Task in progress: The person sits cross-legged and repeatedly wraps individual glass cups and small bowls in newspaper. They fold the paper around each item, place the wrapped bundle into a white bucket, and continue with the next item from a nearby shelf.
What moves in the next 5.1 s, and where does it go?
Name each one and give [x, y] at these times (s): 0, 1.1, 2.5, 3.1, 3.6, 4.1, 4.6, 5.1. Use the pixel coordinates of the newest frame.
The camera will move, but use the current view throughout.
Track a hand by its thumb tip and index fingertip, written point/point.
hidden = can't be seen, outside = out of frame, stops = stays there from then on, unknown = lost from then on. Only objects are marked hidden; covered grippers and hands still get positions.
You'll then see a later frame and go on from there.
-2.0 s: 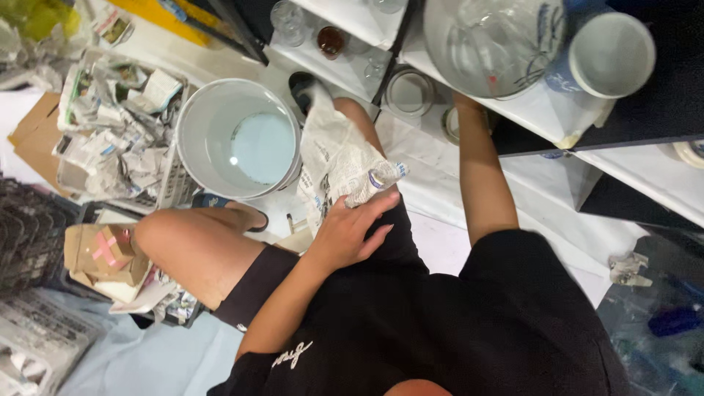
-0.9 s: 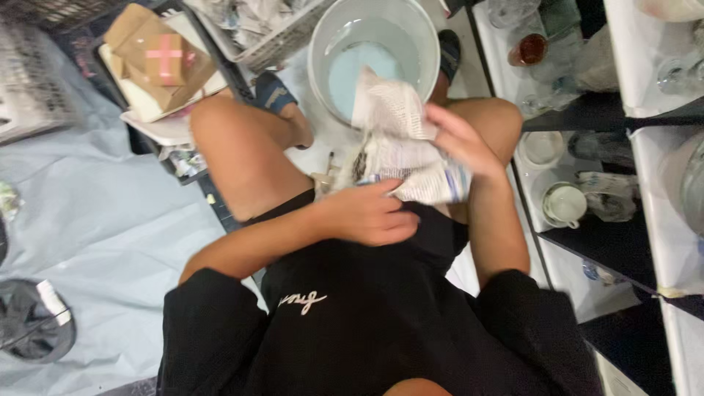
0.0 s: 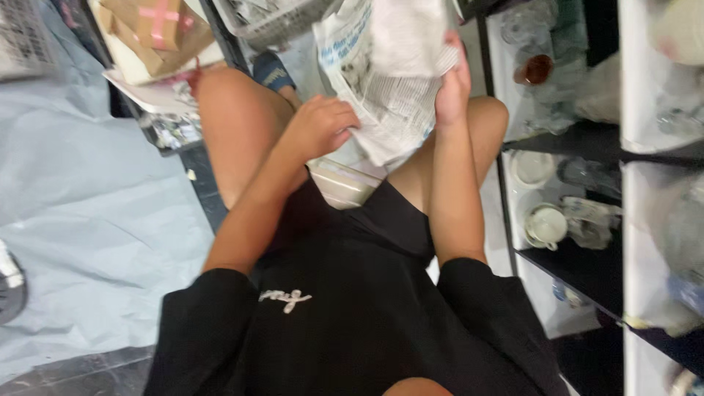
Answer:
printed newspaper sheet: [385, 77] [362, 70] [387, 73] [388, 74] [389, 76] [372, 60] [358, 56] [290, 87]
left hand: [351, 132]/[356, 126] [290, 53]/[290, 50] [309, 74]/[314, 49] [296, 80]/[283, 58] [311, 66]/[313, 69] [281, 51]/[278, 59] [285, 64]/[281, 66] [216, 129]/[216, 134]
right hand: [444, 53]/[441, 31] [428, 61]/[428, 59] [451, 54]/[458, 40] [463, 60]/[468, 64] [456, 70]/[459, 75] [488, 55]/[457, 33] [426, 80]/[416, 81] [371, 100]/[377, 74]

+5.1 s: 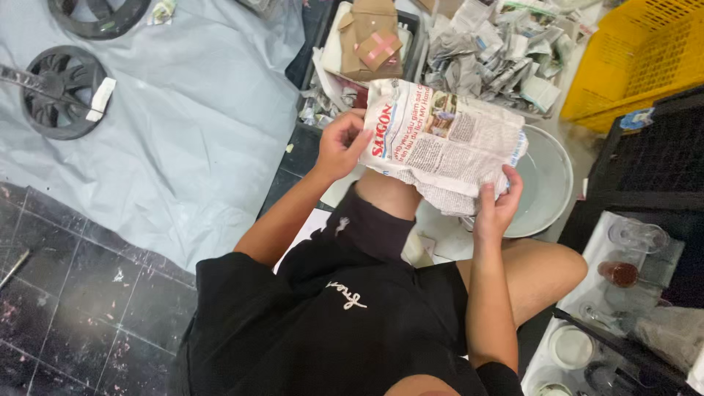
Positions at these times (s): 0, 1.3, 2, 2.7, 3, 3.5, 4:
printed newspaper sheet: [440, 141] [413, 148] [408, 163] [418, 171] [403, 171] [411, 170] [396, 185]
left hand: [370, 133]/[366, 136] [354, 147]/[359, 151] [343, 145]/[349, 149] [357, 142]/[357, 154] [346, 140]/[348, 150] [344, 153]/[349, 153] [335, 171]/[343, 168]
right hand: [485, 188]/[502, 173] [459, 172]/[475, 163] [458, 189]/[451, 181] [473, 195]/[465, 190] [446, 210]/[440, 210] [452, 204]/[458, 188] [474, 179]/[462, 181]

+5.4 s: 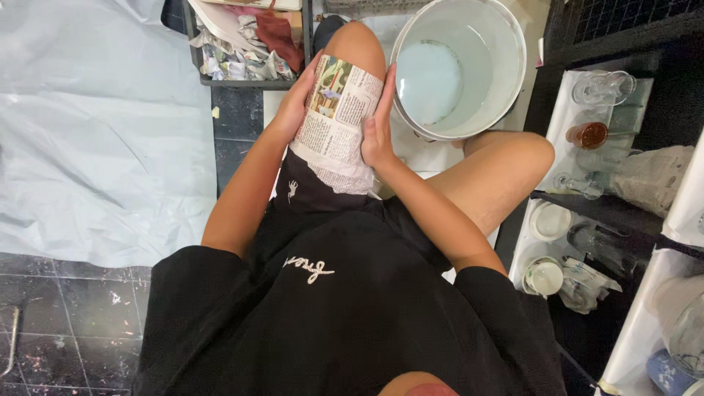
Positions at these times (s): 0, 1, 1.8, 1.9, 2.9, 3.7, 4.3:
printed newspaper sheet: [339, 121] [373, 134] [435, 65] [432, 67] [424, 95] [398, 112] [399, 122]
left hand: [309, 70]/[324, 53] [343, 89]/[341, 40] [403, 78]/[406, 69] [406, 78]/[408, 68] [386, 75]/[398, 76] [420, 82]/[421, 74] [428, 86]/[430, 82]
right hand: [373, 118]/[396, 74] [403, 111]/[408, 103] [469, 83]/[469, 74] [463, 85]/[466, 75] [456, 88]/[465, 72] [427, 95]/[434, 83] [443, 85]/[441, 77]

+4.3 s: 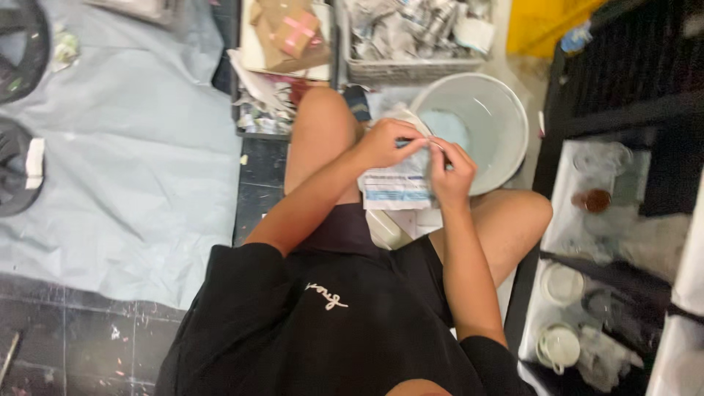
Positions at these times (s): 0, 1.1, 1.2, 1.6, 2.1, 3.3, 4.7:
printed newspaper sheet: [398, 176] [438, 189] [431, 193] [415, 168] [421, 127] [421, 141] [415, 156]
left hand: [422, 146]/[424, 143] [419, 159]/[419, 150] [433, 171]/[436, 162] [414, 139]/[412, 137] [393, 115]/[396, 105] [386, 107]/[404, 106] [394, 144]/[396, 140]
right hand: [435, 145]/[432, 139] [488, 148]/[483, 146] [472, 152]/[468, 148] [455, 154]/[455, 155] [430, 148]/[433, 136] [469, 134]/[451, 153] [435, 147]/[434, 141]

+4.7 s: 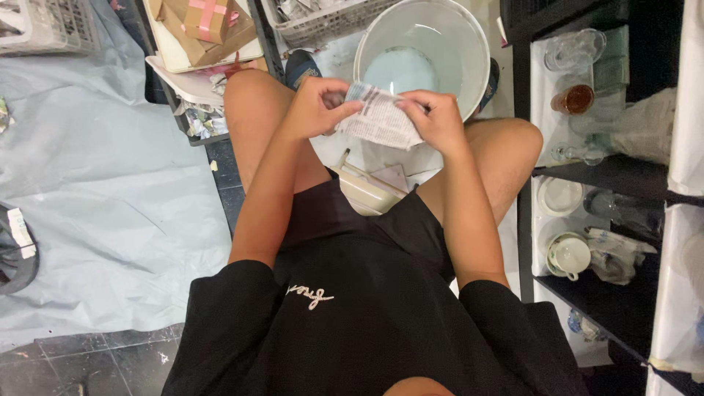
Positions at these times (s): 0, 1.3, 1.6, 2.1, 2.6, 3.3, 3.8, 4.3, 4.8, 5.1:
printed newspaper sheet: [381, 117] [376, 110] [380, 104] [376, 111] [387, 116] [378, 135] [389, 149] [392, 137] [397, 116] [396, 114]
left hand: [356, 107]/[357, 103] [340, 109]/[362, 99] [343, 106]/[363, 104] [376, 106]/[373, 94] [381, 110]/[381, 106] [381, 120]/[379, 112] [391, 129]/[389, 127] [389, 130]/[386, 128] [375, 119]/[373, 102] [377, 123]/[369, 115]
right hand: [400, 102]/[398, 95] [404, 98]/[401, 91] [414, 87]/[406, 72] [393, 96]/[385, 84] [407, 85]/[400, 82] [397, 109]/[392, 101] [415, 112]/[406, 111] [417, 105]/[410, 107] [407, 120]/[407, 107] [407, 112]/[402, 98]

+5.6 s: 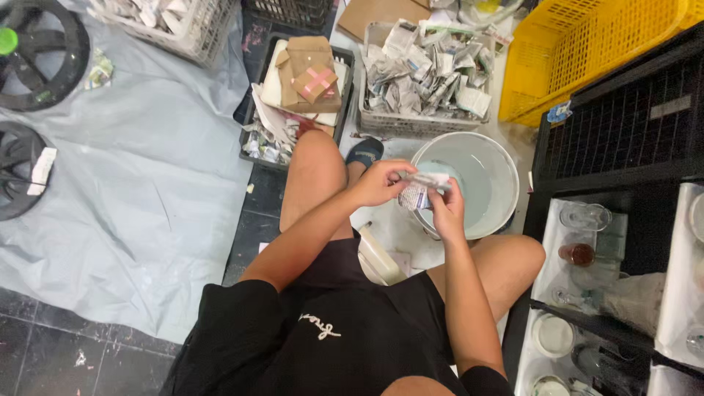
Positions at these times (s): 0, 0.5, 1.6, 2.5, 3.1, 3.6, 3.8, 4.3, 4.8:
printed newspaper sheet: [422, 190] [423, 188] [422, 189] [419, 191] [568, 140] hidden hidden hidden hidden
left hand: [404, 182]/[416, 172] [398, 181]/[413, 186] [416, 188]/[419, 182] [415, 183]/[426, 178] [411, 181]/[421, 149] [409, 175]/[414, 142] [412, 175]/[421, 147] [440, 212]/[454, 204] [459, 252]/[475, 249]
right hand: [431, 188]/[433, 178] [443, 191]/[435, 176] [436, 187]/[436, 178] [437, 190]/[432, 187] [568, 156]/[596, 149] [456, 70]/[471, 59] [428, 104]/[440, 75] [496, 213]/[517, 192] [570, 386]/[593, 377]

